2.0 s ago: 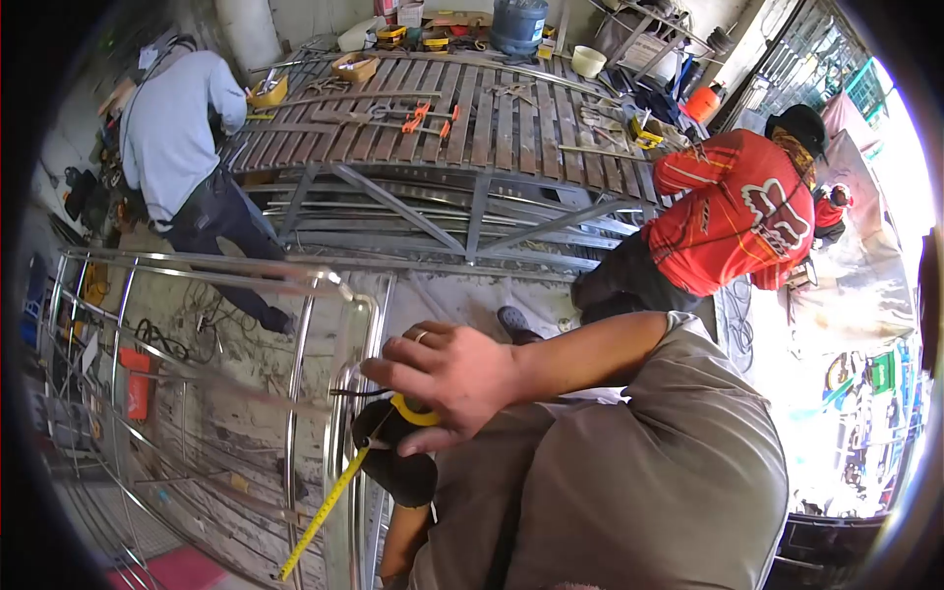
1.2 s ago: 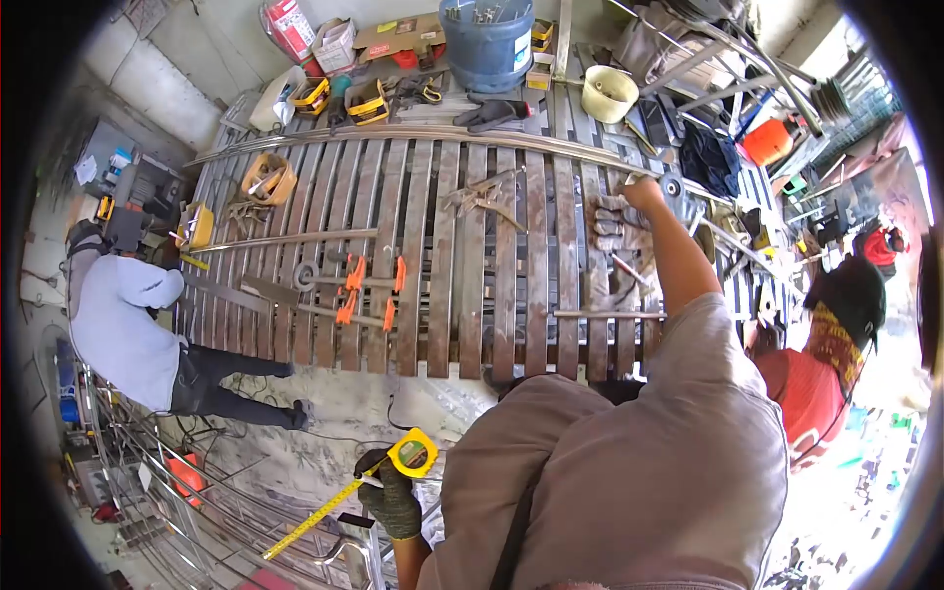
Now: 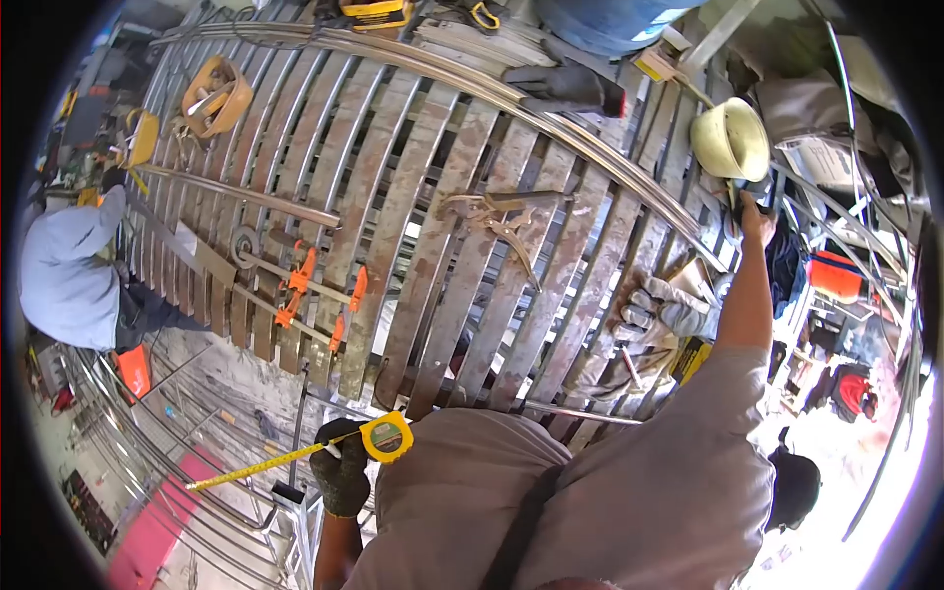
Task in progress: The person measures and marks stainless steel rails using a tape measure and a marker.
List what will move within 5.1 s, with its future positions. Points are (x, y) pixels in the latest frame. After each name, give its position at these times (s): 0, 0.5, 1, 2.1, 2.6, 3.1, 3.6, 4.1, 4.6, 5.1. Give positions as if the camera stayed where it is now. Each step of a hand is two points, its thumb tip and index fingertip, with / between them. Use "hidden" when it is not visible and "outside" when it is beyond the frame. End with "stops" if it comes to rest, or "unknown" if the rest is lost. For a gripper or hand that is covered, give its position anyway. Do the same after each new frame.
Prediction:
white marker pen: (333, 450) (331, 452) (330, 456) (336, 461) stops
left hand: (352, 433)/(359, 427) (350, 437)/(354, 432) (353, 441)/(356, 435) (357, 445)/(361, 439) stops
right hand: (741, 191)/(763, 210) (739, 197)/(767, 211) (738, 196)/(762, 209) (746, 223)/(751, 222) (740, 214)/(739, 218) (753, 233)/(755, 211) (739, 195)/(758, 213) (739, 195)/(763, 206) (746, 214)/(762, 212) (746, 214)/(768, 193)

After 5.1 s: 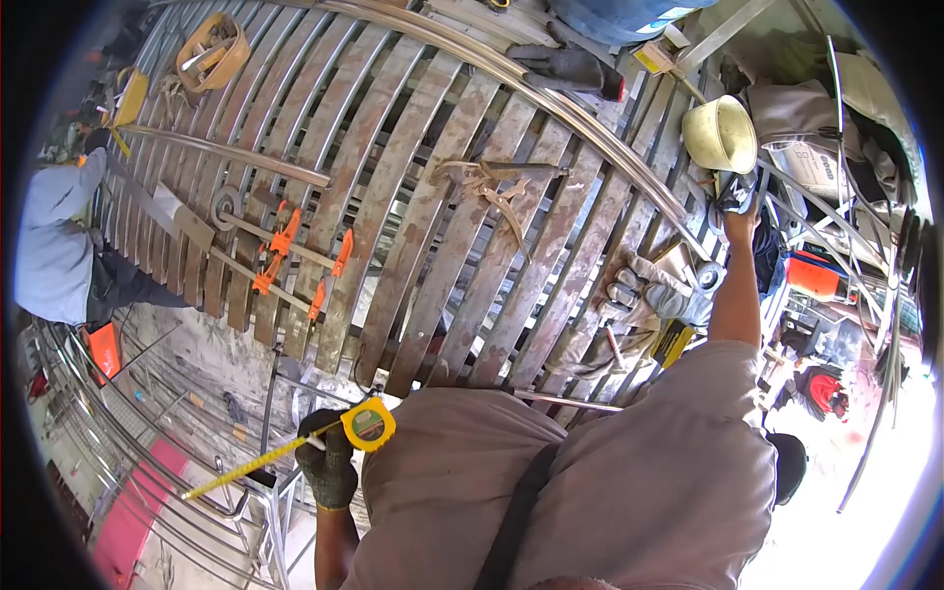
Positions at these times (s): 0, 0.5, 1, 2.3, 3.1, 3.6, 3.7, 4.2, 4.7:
yellow tape measure: (367, 425) (453, 273) (438, 312) (443, 324) stops
white marker pen: (316, 441) (414, 243) (403, 282) (417, 292) stops
left hand: (337, 420)/(341, 416) (430, 256)/(430, 255) (418, 293)/(417, 290) (434, 301)/(432, 297) stops
right hand: (730, 207)/(752, 189) (728, 208)/(743, 196) (729, 209)/(739, 182) (725, 215)/(746, 195) (728, 216)/(742, 192) (720, 217)/(730, 193) (720, 218)/(729, 196) (723, 215)/(739, 193) (724, 223)/(737, 208)

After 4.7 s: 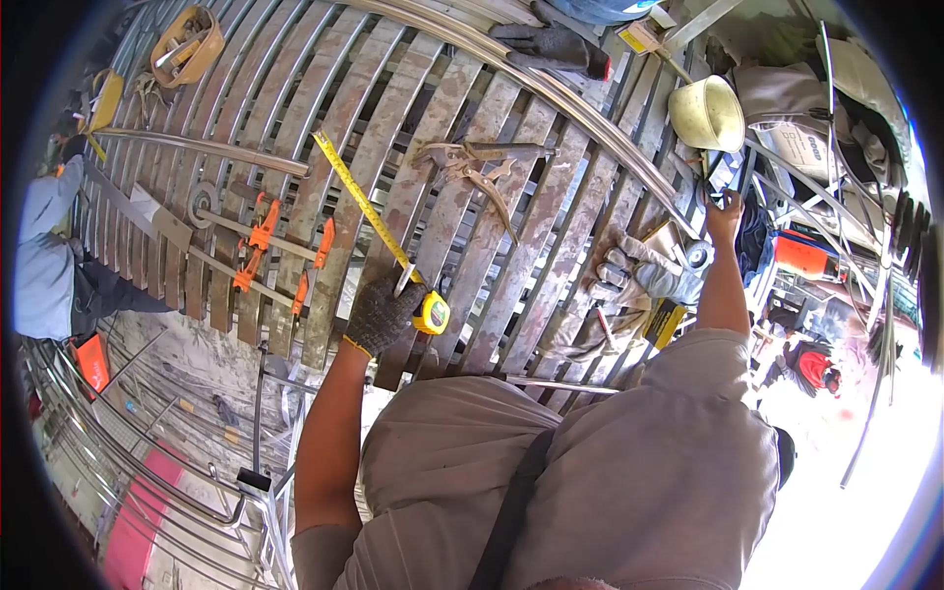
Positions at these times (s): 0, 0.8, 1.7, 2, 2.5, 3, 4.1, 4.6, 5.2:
right hand: (712, 202)/(725, 187) (715, 199)/(736, 184) (720, 195)/(737, 174) (721, 195)/(737, 174) (719, 196)/(733, 179) (718, 197)/(729, 182) (711, 198)/(727, 164) (713, 197)/(728, 163) (714, 199)/(736, 178)

